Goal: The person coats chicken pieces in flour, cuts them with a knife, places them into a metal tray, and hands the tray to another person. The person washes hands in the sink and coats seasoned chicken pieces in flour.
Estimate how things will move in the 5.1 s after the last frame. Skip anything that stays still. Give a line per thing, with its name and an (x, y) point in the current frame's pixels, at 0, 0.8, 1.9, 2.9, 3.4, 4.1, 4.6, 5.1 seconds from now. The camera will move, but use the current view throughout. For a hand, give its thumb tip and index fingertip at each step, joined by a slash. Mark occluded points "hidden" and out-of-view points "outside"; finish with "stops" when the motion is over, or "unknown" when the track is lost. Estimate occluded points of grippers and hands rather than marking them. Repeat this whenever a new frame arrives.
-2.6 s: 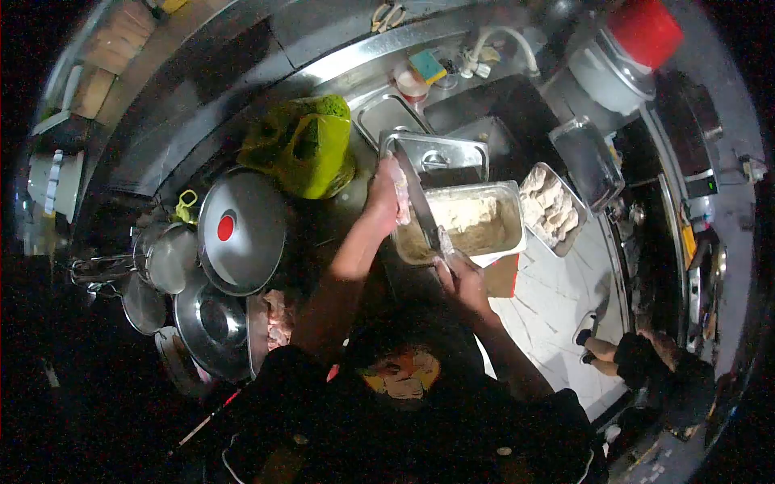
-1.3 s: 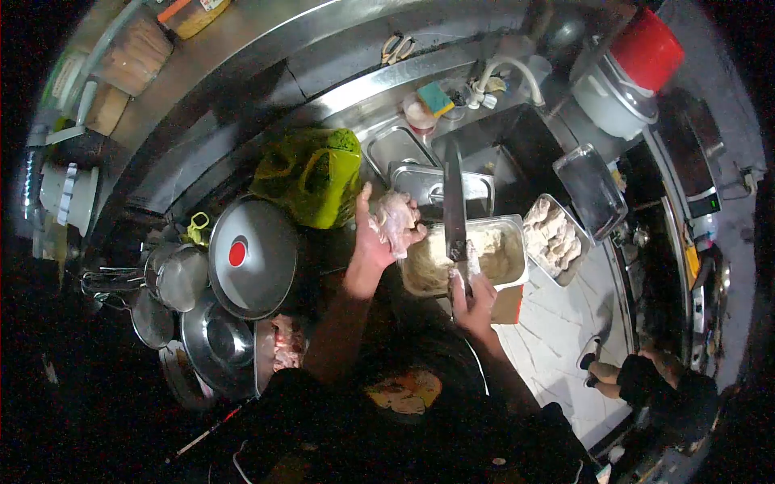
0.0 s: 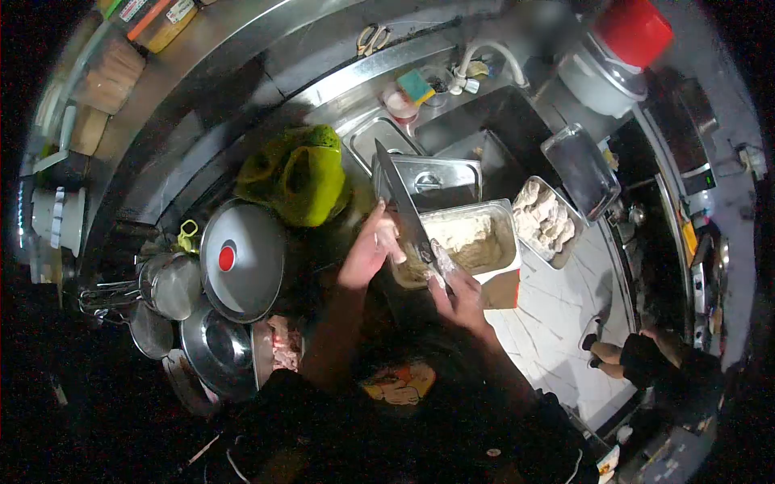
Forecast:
large kitchen knife: (409, 218) (409, 214) (411, 215) (411, 207) (414, 237) (414, 232) (452, 177) (416, 143)
raw chicken piece: (389, 237) (388, 237) (398, 235) (409, 236) (397, 232) (398, 232) (397, 229) (426, 253)
left hand: (375, 216)/(393, 214) (379, 208)/(407, 213) (384, 200)/(420, 201) (396, 195)/(420, 197) (391, 190)/(417, 189) (387, 187)/(413, 189) (384, 201)/(406, 198) (419, 226)/(435, 237)
right hand: (434, 280)/(434, 268) (427, 274)/(430, 265) (432, 271)/(432, 265) (431, 270)/(430, 264) (432, 287)/(431, 284) (435, 287)/(433, 277) (471, 242)/(468, 234) (439, 169)/(435, 152)

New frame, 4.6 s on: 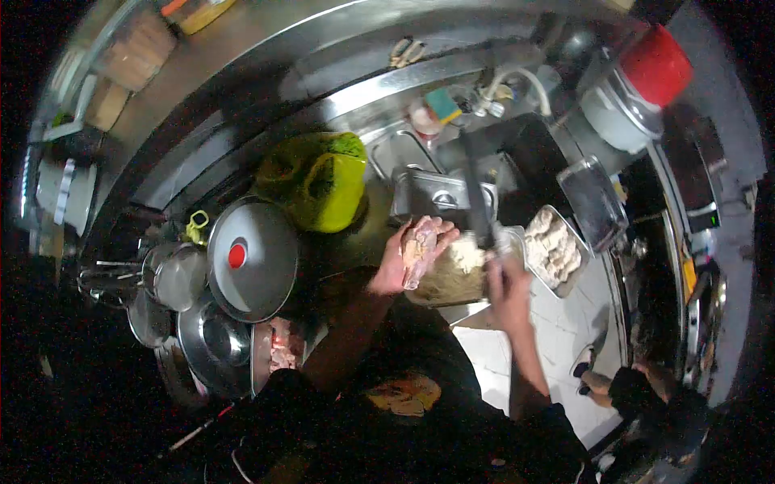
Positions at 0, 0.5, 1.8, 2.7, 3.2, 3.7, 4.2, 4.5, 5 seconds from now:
large kitchen knife: (478, 203) (441, 161) (439, 195) stops
raw chicken piece: (419, 248) (441, 273) (445, 275) (446, 267) (449, 266) (455, 261) (447, 263) (451, 265) (454, 267)
left hand: (409, 219)/(431, 219) (437, 246)/(450, 258) (438, 261)/(451, 246) (429, 252)/(440, 239) (425, 256)/(437, 240) (426, 257)/(437, 239) (429, 257)/(444, 244) (439, 267)/(446, 249) (437, 266)/(446, 243)
right hand: (490, 268)/(487, 260) (459, 190)/(457, 173) (441, 286)/(449, 269) (454, 279)/(447, 257) (450, 282)/(449, 266) (457, 278)/(450, 258) (445, 281)/(442, 261) (444, 279)/(444, 260) (455, 283)/(451, 271)

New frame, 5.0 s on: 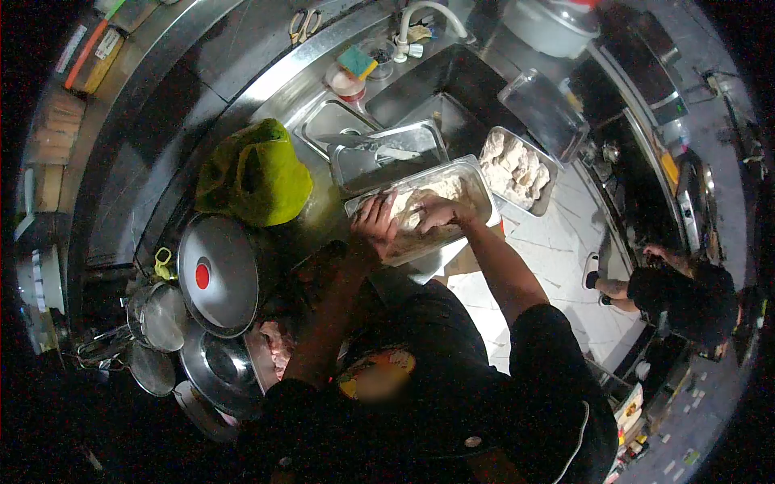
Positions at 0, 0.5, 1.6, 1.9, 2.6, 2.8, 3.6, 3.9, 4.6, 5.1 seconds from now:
raw chicken piece: (414, 215) (413, 214) (419, 206) (418, 210) (417, 211) (429, 205) (424, 216) (408, 214) (407, 221) (405, 223)
right hand: (420, 231)/(414, 221) (418, 225)/(412, 218) (429, 215)/(416, 207) (422, 221)/(410, 213) (429, 221)/(421, 211) (435, 214)/(432, 205) (429, 229)/(417, 215) (404, 209)/(410, 202) (412, 234)/(409, 227) (407, 236)/(408, 225)

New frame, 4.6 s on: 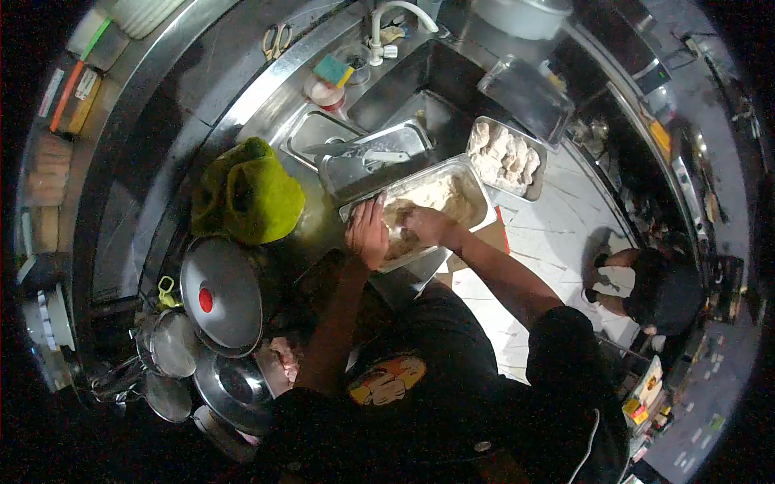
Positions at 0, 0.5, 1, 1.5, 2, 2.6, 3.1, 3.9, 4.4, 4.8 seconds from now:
raw chicken piece: (401, 221) (400, 224) (402, 217) (413, 210) stops
right hand: (407, 234)/(403, 227) (403, 237)/(403, 226) (407, 225)/(409, 221) (411, 217)/(420, 208) (409, 220)/(419, 211) (414, 221)/(419, 210) (414, 220)/(420, 213) (406, 215)/(413, 209) (411, 208)/(420, 204) (408, 207)/(420, 201)

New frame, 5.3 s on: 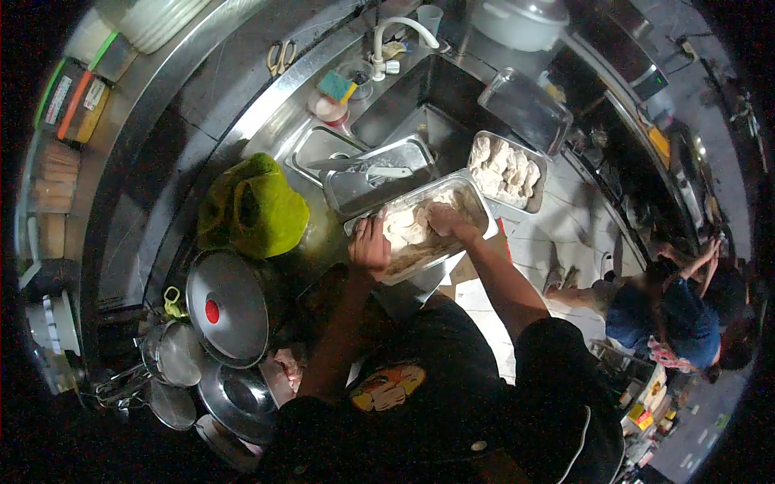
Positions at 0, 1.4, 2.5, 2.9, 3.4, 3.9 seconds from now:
raw chicken piece: (424, 218) (431, 221) (414, 222) (410, 220) (410, 222) (394, 227)
left hand: (382, 237)/(382, 208) (380, 237)/(377, 218) (391, 242)/(393, 211) (395, 243)/(396, 213) (390, 241)/(392, 211) (400, 244)/(402, 214)
right hand: (421, 223)/(428, 217) (428, 233)/(423, 221) (410, 236)/(410, 223) (412, 237)/(414, 229) (405, 230)/(409, 225) (392, 235)/(395, 229)

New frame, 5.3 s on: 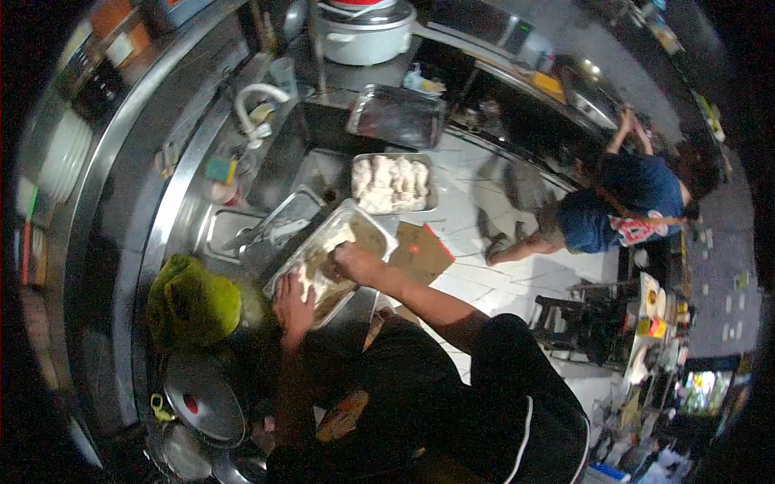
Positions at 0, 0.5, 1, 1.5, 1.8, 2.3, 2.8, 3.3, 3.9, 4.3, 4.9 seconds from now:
raw chicken piece: (331, 264) (343, 263) (408, 185) (385, 199) stops
white gooseneck faucet: (249, 91) (249, 91) (249, 91) (249, 91) (249, 91) (249, 91) (248, 109) (232, 126) (231, 129) (242, 111) (242, 111)
left hand: (310, 288)/(294, 271) (308, 287)/(295, 264) (311, 282)/(296, 262) (320, 266)/(304, 240) (288, 261)/(293, 242) (274, 147)/(270, 149) (264, 122)/(250, 126) (262, 138)/(264, 142) (271, 147)/(262, 142) (278, 144)/(290, 151) (291, 164)/(299, 170)
right hand: (333, 266)/(337, 265) (344, 267)/(350, 255) (428, 182)/(429, 188) (411, 195)/(414, 186) (415, 159)/(406, 162) (344, 134)/(345, 138) (383, 117)/(383, 108) (376, 130)/(374, 121) (369, 138)/(362, 126) (365, 146)/(354, 130) (362, 169)/(353, 150)

